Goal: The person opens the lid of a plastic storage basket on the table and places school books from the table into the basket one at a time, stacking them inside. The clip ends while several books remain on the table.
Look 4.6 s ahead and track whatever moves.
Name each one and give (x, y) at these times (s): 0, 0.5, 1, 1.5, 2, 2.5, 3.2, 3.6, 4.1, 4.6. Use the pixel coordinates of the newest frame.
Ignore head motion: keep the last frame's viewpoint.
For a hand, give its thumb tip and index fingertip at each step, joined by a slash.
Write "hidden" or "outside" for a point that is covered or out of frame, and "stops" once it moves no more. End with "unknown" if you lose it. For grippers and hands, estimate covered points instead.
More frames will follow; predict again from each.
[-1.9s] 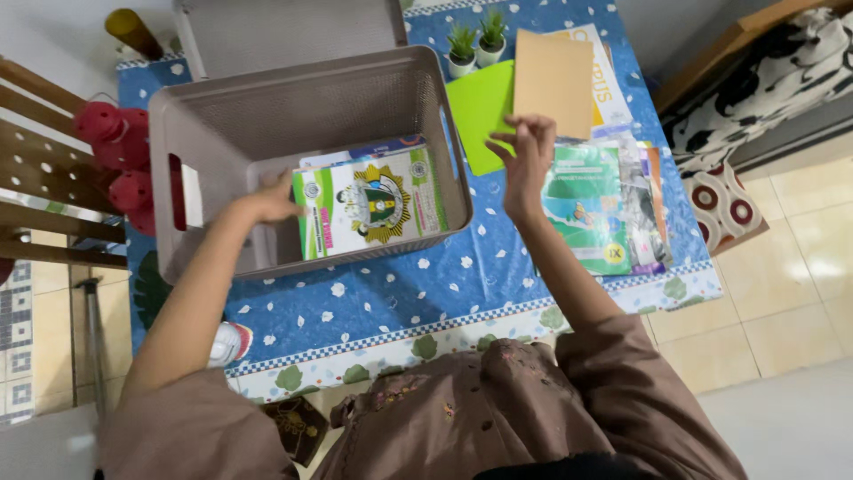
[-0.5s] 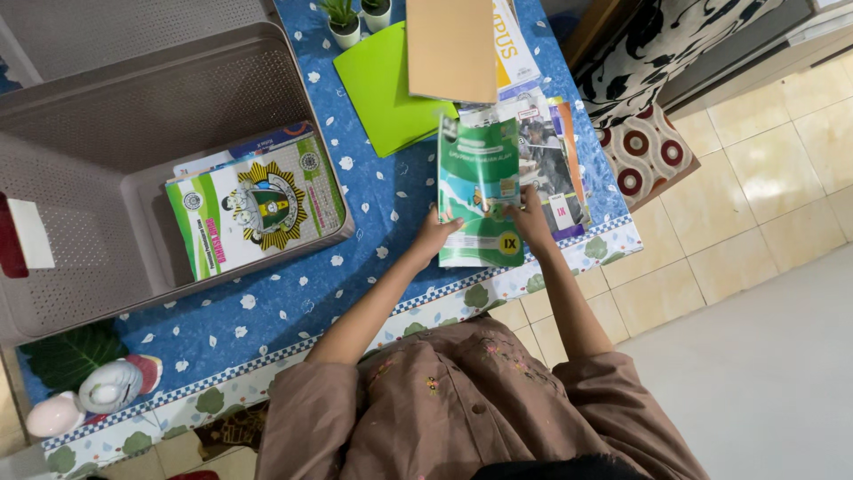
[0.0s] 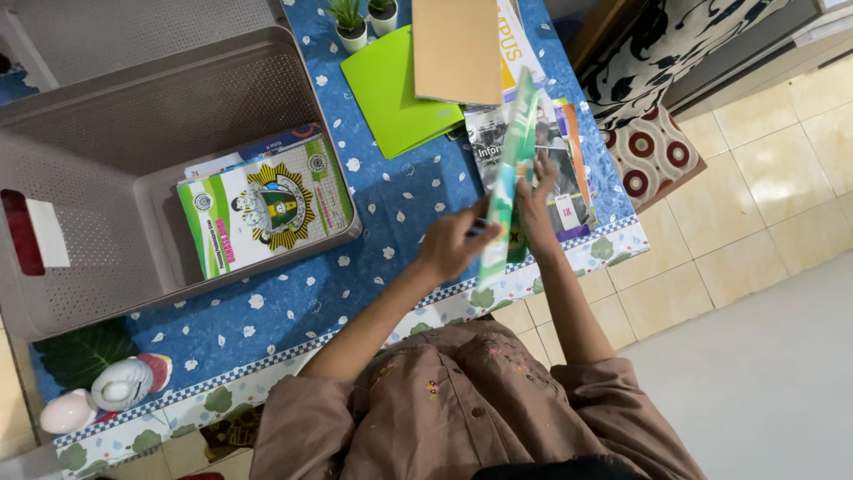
green science book with butterfly: (508, 187) (508, 204) (503, 227) (364, 244) (142, 200) (175, 175) (255, 210) (258, 210) (263, 209) (248, 213)
black and grey Informatika book: (540, 167) (540, 167) (540, 167) (540, 167) (540, 167) (540, 167) (540, 167) (540, 167) (540, 167) (521, 175)
left hand: (493, 233)/(496, 195) (500, 260)/(506, 226) (480, 261)/(454, 197) (369, 292)/(380, 244) (89, 256)/(90, 197) (120, 238)/(99, 197) (176, 259)/(166, 234) (191, 275)/(199, 248) (193, 278)/(209, 256) (141, 176)/(126, 161)
right hand: (525, 181)/(537, 158) (520, 209)/(488, 191) (505, 225)/(481, 185) (370, 231)/(382, 159) (102, 209)/(49, 131) (126, 176)/(106, 125) (231, 199)/(189, 167) (265, 207)/(216, 168) (312, 121)/(300, 91) (517, 215)/(562, 185)

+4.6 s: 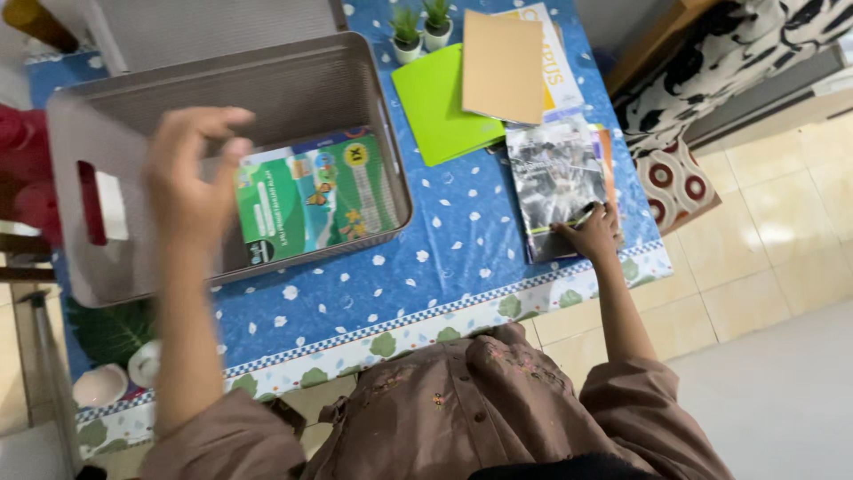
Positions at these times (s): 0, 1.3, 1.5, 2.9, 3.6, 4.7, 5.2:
black and grey Informatika book: (558, 189) (561, 196) (550, 192) (444, 155) (238, 195) (288, 201) (314, 206)
left hand: (247, 150)/(240, 133) (523, 227)/(518, 196) (517, 199)/(515, 181) (463, 179)/(480, 143) (257, 190)/(293, 157) (225, 208)/(226, 192) (239, 220)/(242, 222)
right hand: (553, 227)/(599, 202) (551, 241)/(593, 216) (556, 230)/(585, 216) (486, 268)/(478, 220) (381, 269)/(309, 225) (335, 155)/(330, 128) (359, 161)/(360, 147)

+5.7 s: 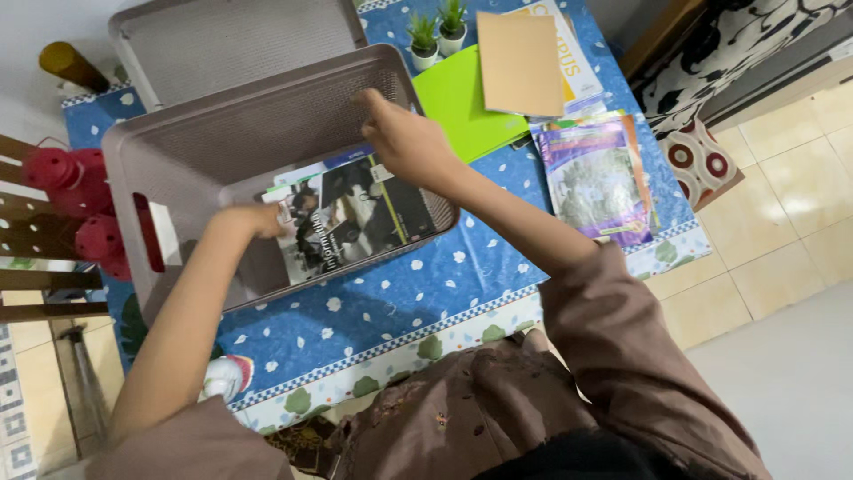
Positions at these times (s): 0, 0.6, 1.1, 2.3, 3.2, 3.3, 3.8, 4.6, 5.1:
black and grey Informatika book: (353, 216) (334, 223) (334, 223) (334, 223) (334, 223) (334, 223) (334, 223) hidden hidden
purple book with photo cover: (596, 184) (586, 198) (578, 193) (567, 155) (465, 167) (427, 160) (363, 166) (341, 210) (346, 213)
left hand: (287, 236)/(277, 219) (563, 240)/(551, 204) (564, 233)/(547, 218) (598, 255)/(563, 169) (464, 227)/(481, 200) (434, 232)/(450, 197) (264, 197)/(157, 142) (274, 229)/(251, 188) (269, 235)/(256, 192)
right hand: (377, 138)/(370, 104) (613, 223)/(648, 202) (582, 222)/(637, 201) (615, 221)/(611, 172) (504, 323)/(519, 197) (488, 299)/(485, 215) (464, 140)/(456, 124) (365, 158)/(348, 139) (389, 163)/(384, 150)

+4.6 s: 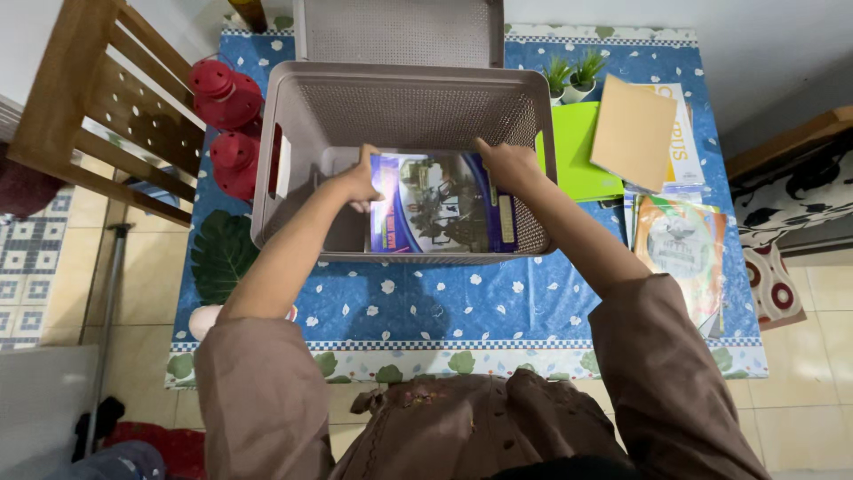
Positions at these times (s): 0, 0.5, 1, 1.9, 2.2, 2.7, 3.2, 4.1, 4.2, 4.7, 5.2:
orange Pancasila book: (680, 256) (680, 256) (680, 256) (652, 273) (652, 273) (668, 261) (678, 233) (577, 225) (571, 226) (443, 131) (436, 190)
left hand: (381, 196)/(376, 154) (368, 200)/(374, 159) (398, 193)/(396, 149) (643, 314)/(618, 287) (647, 317)/(633, 308) (633, 306)/(639, 286) (631, 287)/(626, 236) (572, 261)/(583, 239) (565, 260)/(572, 236) (301, 113)/(316, 83) (396, 168)/(386, 130)
right hand: (488, 165)/(479, 143) (498, 179)/(496, 166) (528, 134)/(526, 132) (681, 316)/(725, 315) (686, 319)/(727, 312) (708, 303)/(742, 297) (753, 294)/(764, 286) (675, 290)/(653, 246) (665, 296)/(621, 250) (542, 204)/(510, 188) (470, 241)/(449, 229)

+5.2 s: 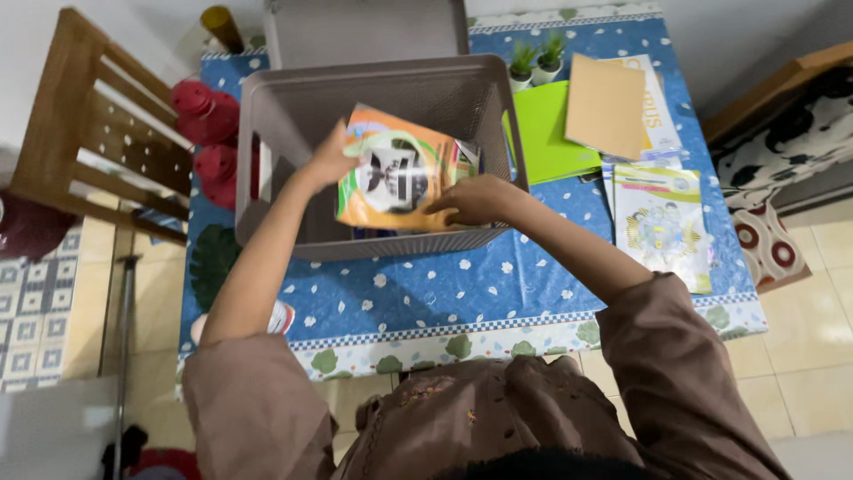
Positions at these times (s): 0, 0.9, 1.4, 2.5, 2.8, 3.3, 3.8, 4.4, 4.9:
orange Pancasila book: (407, 173) (419, 203) stops
white and yellow workbook with emblem: (661, 227) (661, 227) (661, 227) (650, 241) (651, 239) (654, 227) (690, 188) (650, 171) (530, 144)
left hand: (365, 158)/(351, 122) (356, 211)/(346, 178) (389, 154)/(388, 120) (614, 274)/(595, 252) (600, 268)/(590, 245) (633, 236)/(647, 227) (615, 228)/(622, 198) (626, 237)/(610, 155) (492, 204)/(506, 194)
right hand: (440, 215)/(419, 207) (619, 212)/(612, 195) (664, 243)/(674, 229) (668, 260)/(689, 254) (680, 264)/(690, 251) (692, 243)/(691, 237) (705, 234)/(702, 220) (682, 231)/(682, 199) (558, 271)/(596, 192)

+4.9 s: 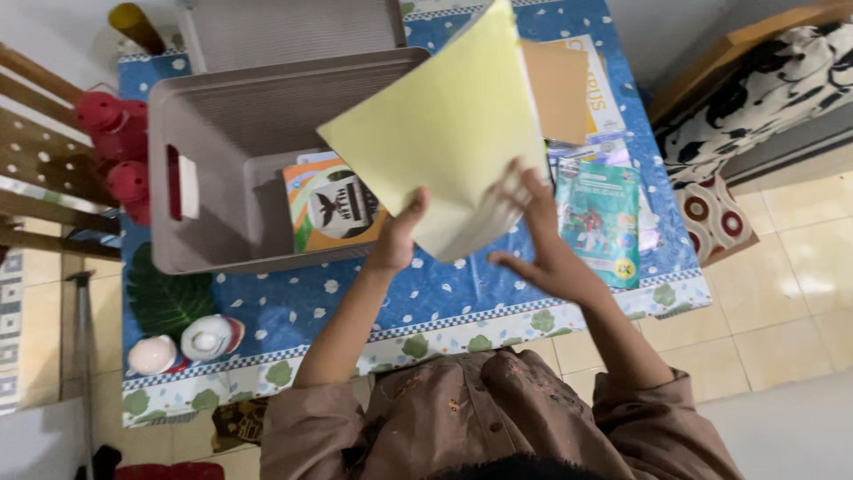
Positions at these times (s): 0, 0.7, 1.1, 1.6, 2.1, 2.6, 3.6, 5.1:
white and yellow workbook with emblem: (446, 133) (252, 96) (290, 125) (326, 132) (360, 195) (365, 198) (387, 193) (387, 193)
teal Seni Budaya book: (596, 223) (596, 223) (596, 223) (596, 223) (596, 223) (596, 223) (604, 225) (643, 189)
left hand: (420, 197)/(437, 185) (100, 98)/(182, 56) (244, 116)/(235, 79) (258, 138)/(244, 109) (291, 211)/(293, 181) (310, 228)/(288, 203) (583, 263)/(589, 238) (587, 218)/(581, 173)
right hand: (486, 262)/(513, 179) (374, 159)/(342, 138) (355, 193)/(322, 173) (390, 128)/(400, 72) (407, 182)/(387, 167) (412, 173)/(405, 164) (623, 243)/(652, 230) (672, 226)/(684, 202)

